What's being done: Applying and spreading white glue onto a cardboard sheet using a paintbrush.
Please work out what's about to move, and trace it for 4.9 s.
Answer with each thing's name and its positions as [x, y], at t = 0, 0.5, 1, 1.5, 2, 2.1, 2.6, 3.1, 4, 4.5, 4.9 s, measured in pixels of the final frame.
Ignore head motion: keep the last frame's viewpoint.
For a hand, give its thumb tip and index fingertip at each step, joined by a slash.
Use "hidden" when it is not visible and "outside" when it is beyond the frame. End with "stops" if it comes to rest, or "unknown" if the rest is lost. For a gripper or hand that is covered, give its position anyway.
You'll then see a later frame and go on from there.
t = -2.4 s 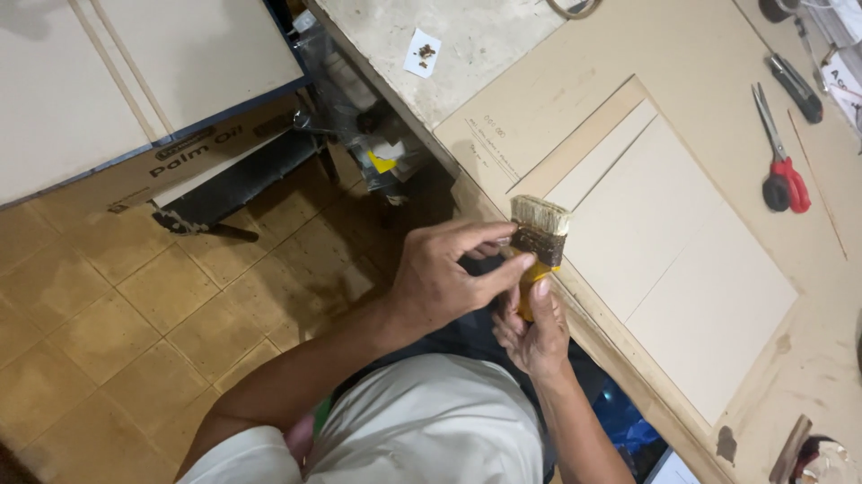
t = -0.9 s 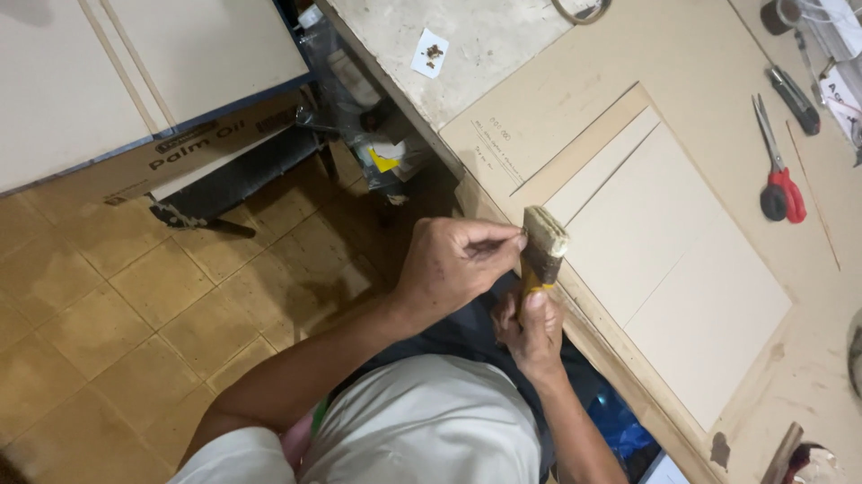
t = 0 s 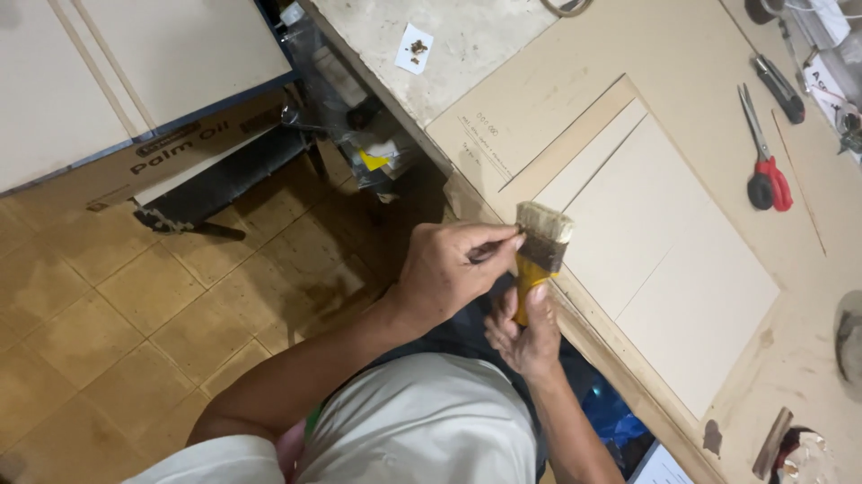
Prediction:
yellow-handled paintbrush: [537, 262] [543, 259] [551, 264] [557, 264] [562, 268] [564, 271] [574, 277] [577, 274] [589, 280] [602, 282] [619, 285]
left hand: [513, 238]/[520, 226] [510, 233]/[511, 219] [470, 212]/[485, 215] [415, 130]/[428, 101] [384, 60]/[386, 82] [385, 56]/[387, 79] [381, 28]/[376, 61] [382, 35]/[378, 56] [399, 25]/[381, 45] [394, 34]/[390, 34] [337, 41]/[320, 61]
right hand: [544, 288]/[505, 313] [553, 279]/[516, 308] [557, 286]/[526, 314] [563, 288]/[531, 315] [566, 288]/[536, 314] [570, 291]/[538, 318] [579, 296]/[547, 323] [582, 291]/[550, 318] [593, 297]/[562, 323] [606, 303]/[578, 325] [627, 301]/[608, 334]

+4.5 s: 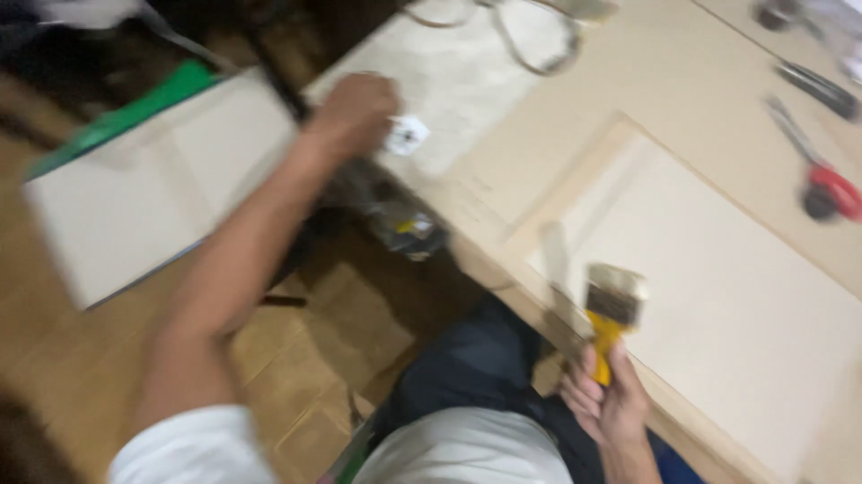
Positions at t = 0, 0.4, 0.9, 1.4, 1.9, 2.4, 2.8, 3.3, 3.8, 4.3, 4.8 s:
yellow-handled paintbrush: [609, 320] [622, 323] outside outside hidden hidden hidden hidden hidden hidden hidden
left hand: [385, 120]/[381, 121] [331, 139]/[321, 156] unknown
right hand: [617, 343]/[588, 369] [634, 339]/[616, 378] outside outside [417, 312]/[406, 285] [359, 242]/[358, 258] [394, 228]/[363, 240] [393, 232]/[378, 222] [411, 223]/[389, 256] [423, 223]/[404, 239] [394, 302]/[380, 267]

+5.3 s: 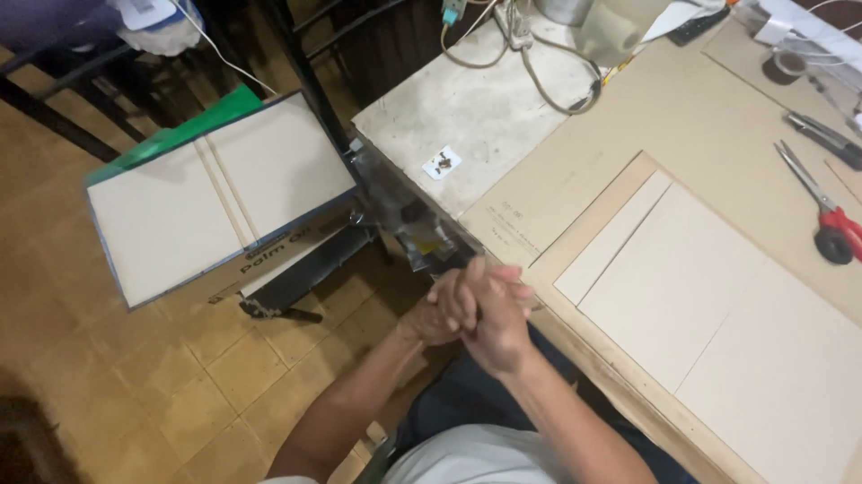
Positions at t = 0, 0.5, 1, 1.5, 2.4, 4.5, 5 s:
left hand: [482, 300]/[502, 275] [423, 205]/[417, 181] [430, 196]/[425, 169] [449, 191]/[448, 163] [431, 120]/[436, 95] outside outside
right hand: [477, 253]/[464, 312] [471, 167]/[461, 135] [449, 155]/[450, 128] [448, 159]/[454, 140] [617, 257]/[616, 236] outside outside

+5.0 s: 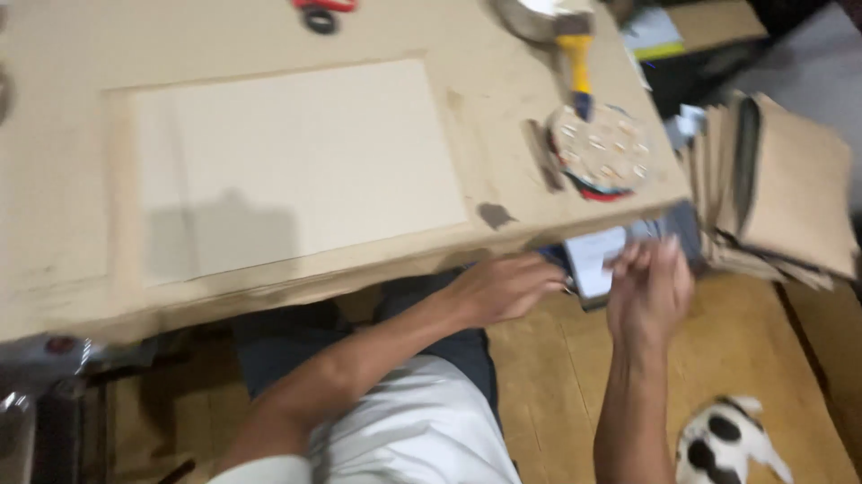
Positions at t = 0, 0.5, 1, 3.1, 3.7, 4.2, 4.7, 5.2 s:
left hand: [550, 292]/[561, 278] [25, 260]/[46, 267] [113, 197]/[102, 161] unknown
right hand: [668, 252]/[643, 268] [482, 129]/[478, 124] [451, 136]/[450, 128] [482, 162]/[477, 173] [451, 175]/[456, 164] [450, 171]/[458, 164] [449, 163]/[459, 167] [458, 165]/[471, 167]

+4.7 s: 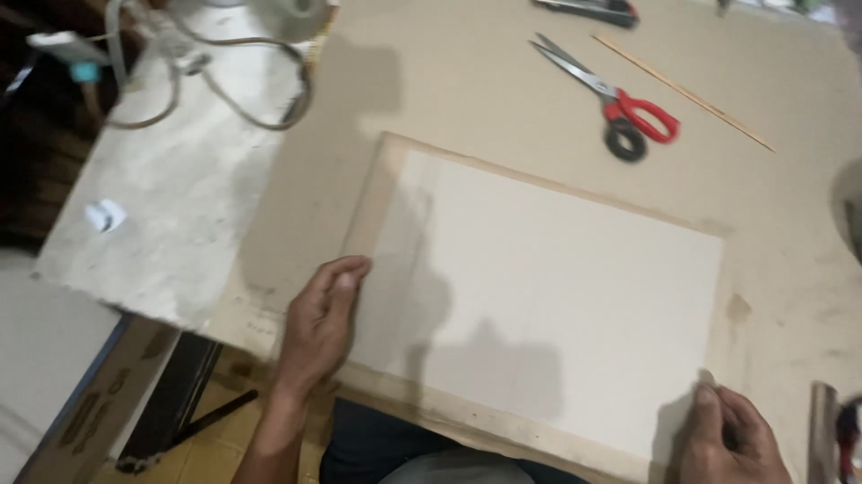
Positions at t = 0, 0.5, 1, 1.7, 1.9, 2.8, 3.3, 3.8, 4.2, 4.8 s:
left hand: [348, 277]/[366, 262] [349, 278]/[369, 261] [341, 272]/[370, 269] [333, 257]/[351, 249] [344, 268]/[360, 257] unknown
right hand: [706, 389]/[710, 391] [707, 385]/[718, 390] [711, 378]/[722, 381] [722, 387]/[717, 376] [729, 390]/[716, 380] outside outside outside outside outside

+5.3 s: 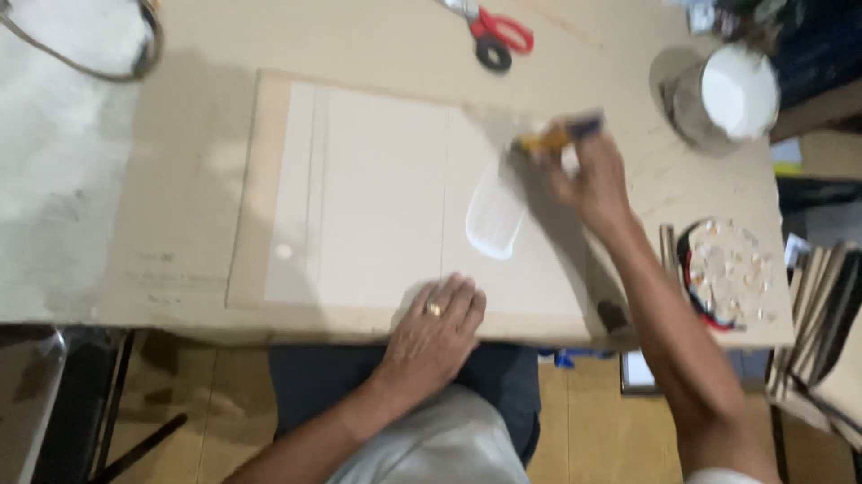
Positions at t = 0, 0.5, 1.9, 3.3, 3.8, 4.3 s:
yellow-handled paintbrush: [552, 138] [616, 233] [483, 138] [628, 101] [635, 96] [529, 157]
red and black scissors: [485, 26] [478, 16] outside stops
left hand: [478, 340]/[484, 295] [486, 57]/[512, 44] [469, 333]/[476, 286] [468, 322]/[479, 285] [472, 314]/[488, 286] [468, 308]/[486, 287]
right hand: [545, 155]/[547, 140] [602, 247]/[616, 227] [476, 162]/[493, 176] [598, 122]/[596, 134] [612, 124]/[602, 115] [516, 166]/[508, 168]

